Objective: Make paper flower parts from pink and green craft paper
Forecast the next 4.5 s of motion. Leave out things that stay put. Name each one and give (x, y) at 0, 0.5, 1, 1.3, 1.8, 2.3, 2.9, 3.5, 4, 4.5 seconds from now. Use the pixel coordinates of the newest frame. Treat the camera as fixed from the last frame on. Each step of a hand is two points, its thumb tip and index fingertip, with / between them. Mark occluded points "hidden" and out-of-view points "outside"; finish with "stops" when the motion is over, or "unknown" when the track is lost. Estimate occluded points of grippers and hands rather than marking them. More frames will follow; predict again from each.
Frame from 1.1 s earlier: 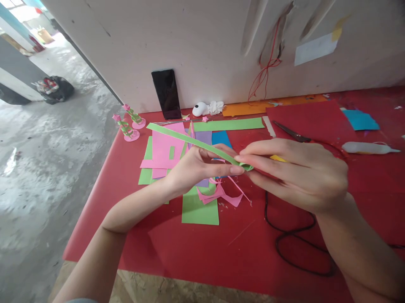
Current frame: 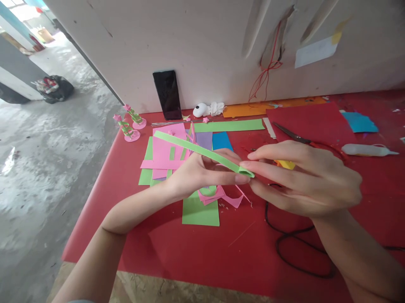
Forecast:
light green paper strip: (205, 152) (207, 149) (202, 154) (199, 152) (207, 150) (206, 150) (202, 152) (204, 149) (195, 156) (190, 185)
left hand: (253, 181)/(251, 180) (246, 194)/(247, 186) (250, 181)/(250, 176) (252, 185)/(250, 181) (247, 176)/(247, 171) (246, 174)/(247, 169) (254, 185)/(243, 169) (255, 192)/(233, 163) (250, 191)/(237, 161) (246, 183)/(237, 167)
right hand: (251, 165)/(247, 172) (250, 174)/(248, 181) (246, 166)/(245, 164) (243, 167)/(239, 167) (248, 165)/(242, 170) (247, 164)/(242, 167) (248, 168)/(248, 167) (244, 172)/(237, 165) (245, 179)/(230, 166) (237, 178)/(226, 178)

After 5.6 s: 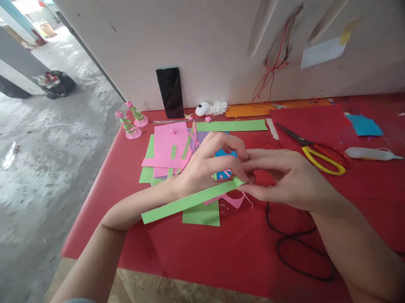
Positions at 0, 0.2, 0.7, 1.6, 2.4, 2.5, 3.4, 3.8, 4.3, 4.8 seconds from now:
light green paper strip: (195, 199) (192, 204) (194, 195) (198, 188) (199, 187) (200, 187) (196, 183) (196, 181) (195, 183) (200, 185)
left hand: (254, 185)/(243, 179) (251, 185)/(250, 181) (244, 200)/(252, 193) (240, 183)/(252, 179) (241, 171)/(248, 173) (241, 171)/(250, 171) (238, 176)/(246, 178) (244, 179)/(236, 175) (244, 177)/(237, 178) (239, 181)/(249, 180)
right hand: (233, 186)/(233, 184) (237, 191)/(243, 192) (241, 195)/(252, 196) (236, 191)/(241, 185) (238, 187)/(238, 174) (238, 187)/(239, 175) (237, 185)/(233, 174) (234, 184)/(232, 175) (231, 180)/(230, 178) (237, 185)/(241, 185)

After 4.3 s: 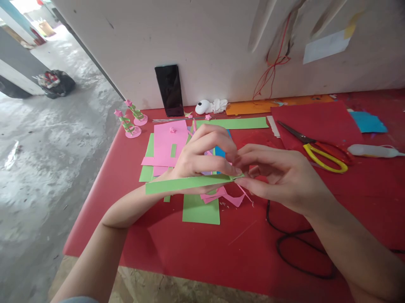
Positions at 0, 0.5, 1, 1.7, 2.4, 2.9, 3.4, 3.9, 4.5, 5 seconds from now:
light green paper strip: (195, 182) (200, 183) (205, 186) (204, 183) (205, 186) (208, 188) (209, 184) (212, 188) stops
left hand: (244, 175)/(237, 177) (239, 179)/(249, 179) (241, 185)/(248, 180) (242, 173)/(239, 173) (247, 178)/(244, 173) (244, 184)/(249, 183) (249, 178)/(239, 178) (247, 180)/(244, 176) (247, 184)/(248, 182) (247, 181)/(240, 178)
right hand: (231, 179)/(230, 176) (237, 184)/(241, 183) (241, 186)/(238, 182) (237, 185)/(231, 170) (236, 182)/(236, 176) (243, 188)/(244, 184) (236, 191)/(232, 177) (233, 187)/(239, 186) (239, 191)/(239, 186) (231, 192)/(232, 185)

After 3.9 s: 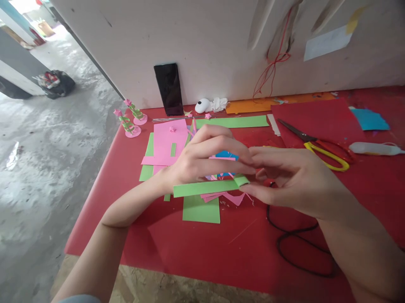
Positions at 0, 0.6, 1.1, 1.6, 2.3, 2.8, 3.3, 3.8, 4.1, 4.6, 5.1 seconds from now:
light green paper strip: (212, 187) (215, 189) (214, 187) (218, 184) (217, 176) (226, 177) (226, 186) (227, 178) (227, 179) (231, 183) (231, 179)
left hand: (247, 178)/(244, 175) (247, 182)/(248, 181) (247, 179)/(240, 177) (238, 181)/(243, 184) (244, 177)/(234, 172) (238, 172)/(241, 174) (236, 184)/(239, 186) (237, 171)/(232, 177) (240, 178)/(228, 179) (247, 188)/(248, 179) (243, 181)/(245, 177)
right hand: (233, 185)/(239, 185) (239, 190)/(239, 185) (231, 191)/(232, 184) (235, 187)/(243, 185) (234, 183)/(233, 173) (239, 185)/(238, 178) (236, 193)/(239, 189) (236, 188)/(236, 178) (232, 183)/(233, 177) (237, 187)/(243, 185) (240, 184)/(240, 178)

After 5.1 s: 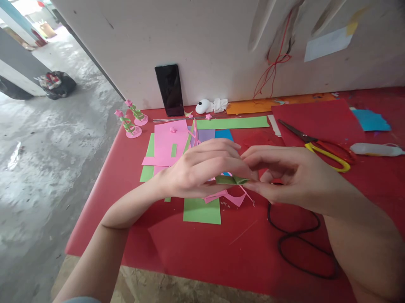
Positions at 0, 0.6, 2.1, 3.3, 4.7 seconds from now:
light green paper strip: (232, 180) (234, 177) (236, 179) (234, 170) (233, 175)
left hand: (244, 182)/(245, 178) (244, 179)/(237, 178) (246, 179)/(249, 176) (235, 161)/(237, 165) (237, 166)/(242, 172)
right hand: (241, 185)/(240, 178) (237, 188)/(235, 174) (240, 188)/(242, 179) (231, 179)/(232, 168) (236, 180)/(237, 174)

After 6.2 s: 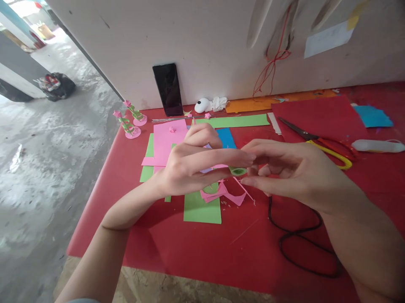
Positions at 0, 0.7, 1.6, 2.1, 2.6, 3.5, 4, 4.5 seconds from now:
light green paper strip: (238, 171) (235, 170) (235, 171) (237, 165) (239, 157) (204, 186) (202, 196) (202, 200)
left hand: (235, 163)/(248, 162) (238, 166)/(247, 165) (235, 165)/(243, 165) (243, 168)/(244, 161) (242, 162)/(251, 153) (201, 193)/(203, 180) (200, 203)/(200, 194) (200, 199)/(202, 200)
right hand: (239, 184)/(236, 168) (231, 178)/(233, 171) (232, 179)/(235, 172) (238, 173)/(234, 165) (240, 160)/(235, 155) (205, 187)/(202, 178) (200, 195)/(196, 189) (195, 200)/(195, 204)

